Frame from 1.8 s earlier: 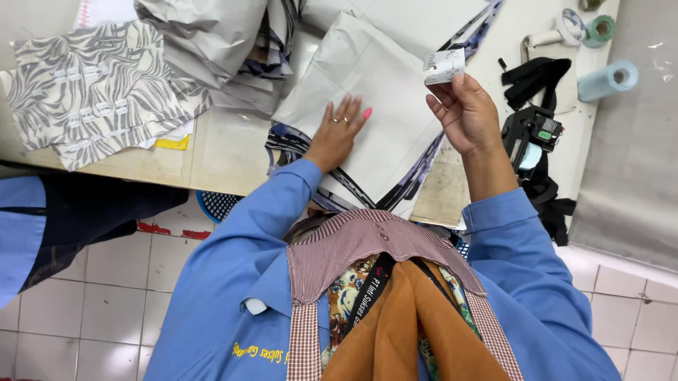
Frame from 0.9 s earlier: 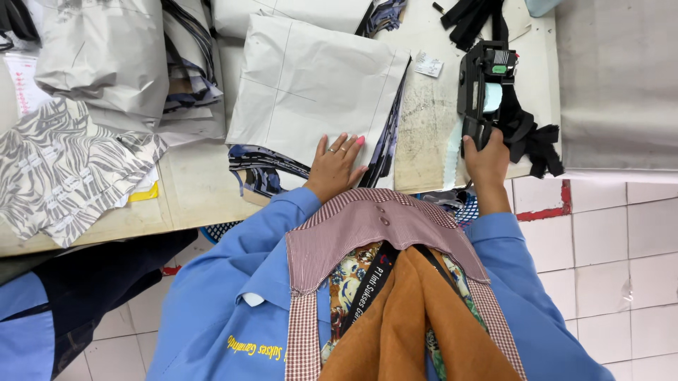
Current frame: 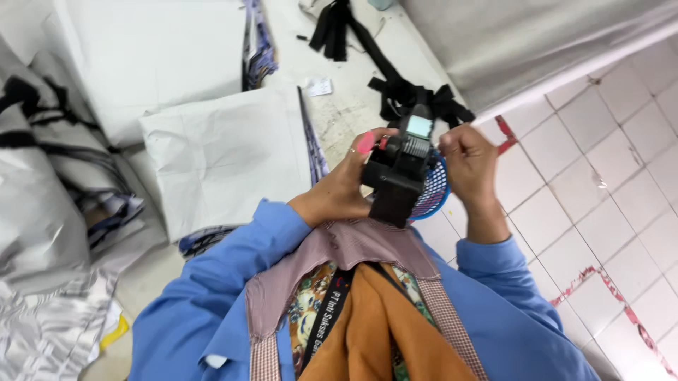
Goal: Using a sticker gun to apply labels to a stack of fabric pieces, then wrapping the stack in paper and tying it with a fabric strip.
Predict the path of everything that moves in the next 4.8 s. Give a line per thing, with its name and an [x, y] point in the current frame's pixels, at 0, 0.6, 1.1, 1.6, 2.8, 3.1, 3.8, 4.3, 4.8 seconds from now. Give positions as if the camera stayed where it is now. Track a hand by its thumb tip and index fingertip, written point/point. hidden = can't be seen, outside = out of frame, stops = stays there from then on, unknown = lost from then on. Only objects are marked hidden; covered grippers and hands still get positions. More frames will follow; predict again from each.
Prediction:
black sticker gun: [403, 164] [388, 166] [383, 173] [385, 173] [385, 171] [386, 170] [382, 168] [378, 167] [372, 165]
left hand: [404, 218]/[380, 138] [391, 202]/[359, 144] [388, 210]/[350, 141] [387, 209]/[354, 147] [388, 209]/[354, 144] [389, 209]/[355, 143] [385, 203]/[355, 143] [377, 202]/[348, 142] [378, 201]/[340, 143]
right hand: [445, 138]/[440, 149] [428, 157]/[417, 169] [413, 171]/[417, 169] [416, 174]/[415, 171] [416, 167]/[420, 173] [411, 167]/[419, 165] [409, 164]/[417, 171] [402, 170]/[409, 162] [398, 157]/[407, 162]

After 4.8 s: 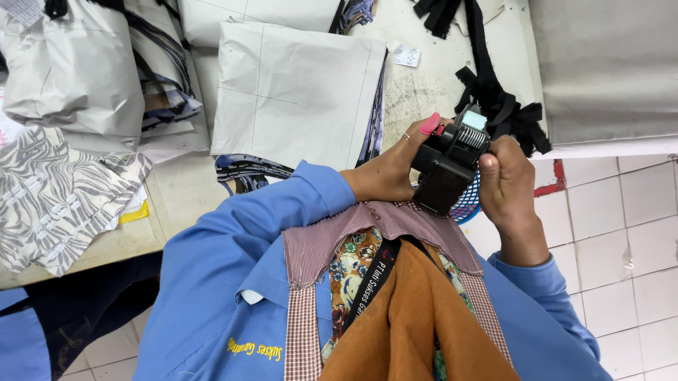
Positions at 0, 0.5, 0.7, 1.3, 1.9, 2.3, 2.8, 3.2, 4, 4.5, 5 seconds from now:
black sticker gun: [450, 159] [439, 113] [438, 121] [441, 111] [443, 109] [443, 107] [443, 110] [442, 108] [348, 131] [418, 134] [428, 125]
stack of floral fabric pieces with paper cover: [300, 104] [300, 104] [308, 114] [307, 121] [306, 119] [309, 114] [302, 114] [304, 114] [300, 104] [305, 112] [305, 120]
left hand: [440, 196]/[437, 123] [385, 137]/[375, 70] [314, 179]/[320, 136] [309, 177]/[323, 155] [318, 159]/[345, 154] [296, 113]/[286, 82] [334, 160]/[339, 140] [305, 156]/[309, 141] [296, 128]/[289, 100] [293, 133]/[282, 132] [349, 160]/[338, 157]
right hand: [490, 163]/[490, 171] [456, 162]/[470, 153] [451, 158]/[479, 157] [441, 149]/[460, 148] [442, 147]/[458, 148] [442, 147]/[457, 148] [436, 150]/[450, 148] [444, 152]/[443, 153] [384, 171]/[389, 161] [431, 179]/[440, 166] [438, 173]/[451, 169]

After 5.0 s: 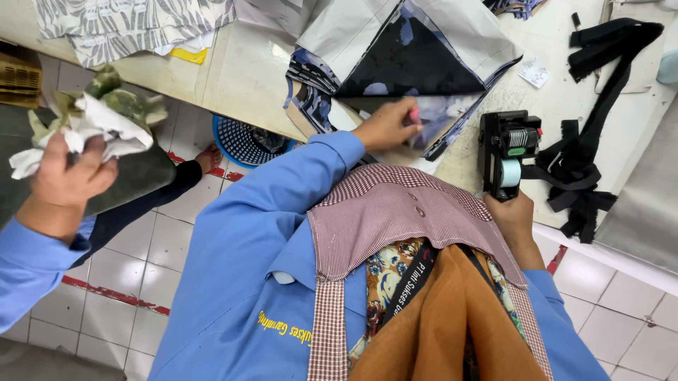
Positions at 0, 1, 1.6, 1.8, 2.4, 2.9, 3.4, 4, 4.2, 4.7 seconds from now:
black sticker gun: [507, 151] [453, 107] [446, 115] [466, 113] [446, 113] [456, 121] [466, 116] [455, 107] [459, 124] [469, 115]
left hand: [425, 134]/[417, 124] [400, 87]/[399, 72] [394, 72]/[392, 67] [417, 95]/[406, 91] [395, 71]/[390, 64] [403, 77]/[401, 73] [415, 86]/[407, 84] [405, 84]/[400, 76] [403, 83]/[398, 73] [419, 91]/[403, 91]
right hand: [486, 200]/[498, 203] [453, 165]/[463, 161] [450, 171]/[467, 168] [458, 169]/[476, 168] [453, 169]/[462, 165] [467, 178]/[478, 176] [464, 173]/[482, 170] [450, 165]/[462, 163] [464, 177]/[482, 177] [474, 172]/[488, 174]

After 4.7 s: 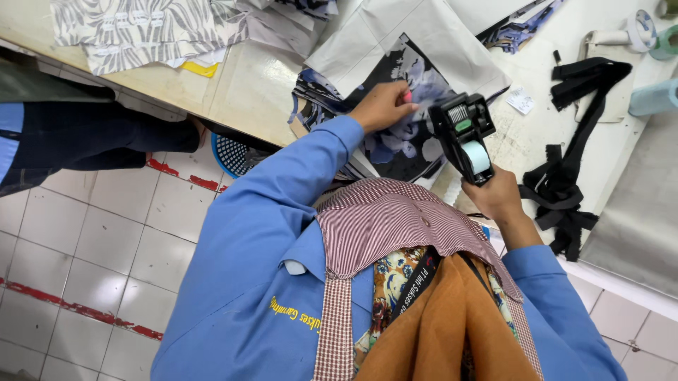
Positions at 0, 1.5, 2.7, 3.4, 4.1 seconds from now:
black sticker gun: [463, 135] [489, 142] [465, 122] [485, 126] [423, 127]
left hand: [418, 112]/[403, 112] [416, 118]/[404, 112] [417, 135]/[409, 132] [403, 97]/[396, 73] [395, 75]/[397, 81]
right hand: [468, 189]/[481, 191] [483, 193]/[484, 199] [459, 175]/[472, 180] [469, 178]/[472, 174] [428, 178]/[439, 171]

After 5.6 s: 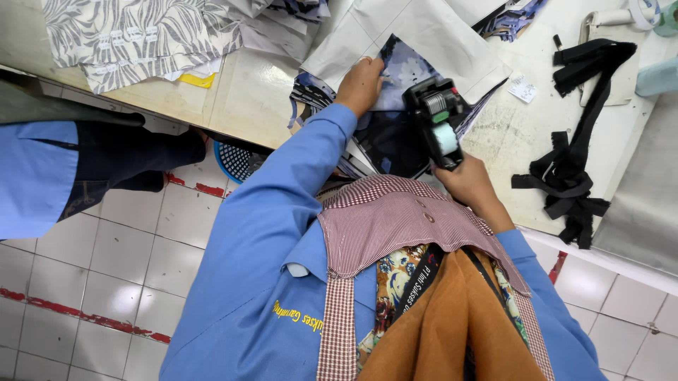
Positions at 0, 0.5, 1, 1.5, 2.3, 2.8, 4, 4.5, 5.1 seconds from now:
black sticker gun: [434, 120] [486, 159] [492, 163] [487, 145] [487, 135] [461, 134] [548, 154] [582, 144] [574, 149]
left hand: [386, 81]/[385, 72] [388, 80]/[386, 81] [408, 84]/[396, 82] [403, 163]/[401, 156] [423, 138]/[411, 136] [404, 125]/[403, 110] [392, 103]/[393, 83] [392, 125]/[402, 123] [401, 64]/[402, 40]
right hand: [436, 173]/[444, 167] [481, 208]/[491, 215] [477, 209]/[482, 208] [474, 195]/[487, 201] [478, 191]/[486, 198] [460, 189]/[472, 191] [520, 197]/[522, 198] [548, 165]/[544, 176] [564, 157]/[639, 163]

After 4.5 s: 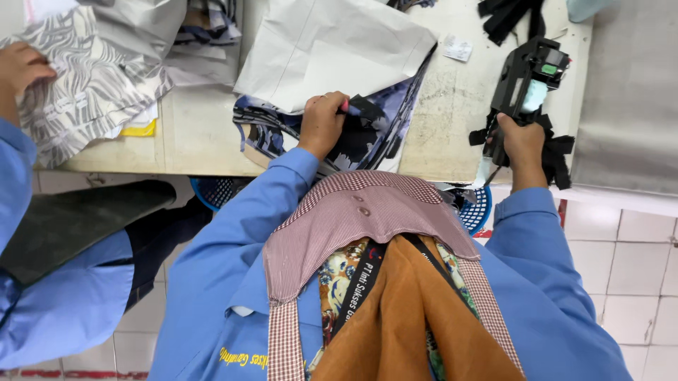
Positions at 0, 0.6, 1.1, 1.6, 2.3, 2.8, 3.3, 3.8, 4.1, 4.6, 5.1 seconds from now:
stack of floral fabric pieces with paper cover: [337, 83] [334, 84] [335, 93] [338, 99] [337, 89] [344, 84] [342, 83] [342, 77] [341, 74] [339, 72] [340, 85]
left hand: [335, 124]/[343, 120] [324, 62]/[314, 40] [304, 77]/[247, 25] [302, 120]/[292, 83] [325, 151]/[341, 146] [332, 142]/[341, 120] [317, 68]/[312, 32] [311, 82]/[318, 63] [326, 52]/[328, 13] [324, 80]/[308, 68] [345, 106]/[334, 88]
right hand: [500, 119]/[501, 131] [510, 108]/[583, 95] [354, 184]/[344, 154] [372, 177]/[360, 164] [418, 147]/[420, 133] [426, 149]/[433, 134] [428, 149]/[433, 134] [429, 150]/[433, 135] [429, 150]/[434, 135] [429, 151]/[434, 136] [451, 142]/[458, 125]

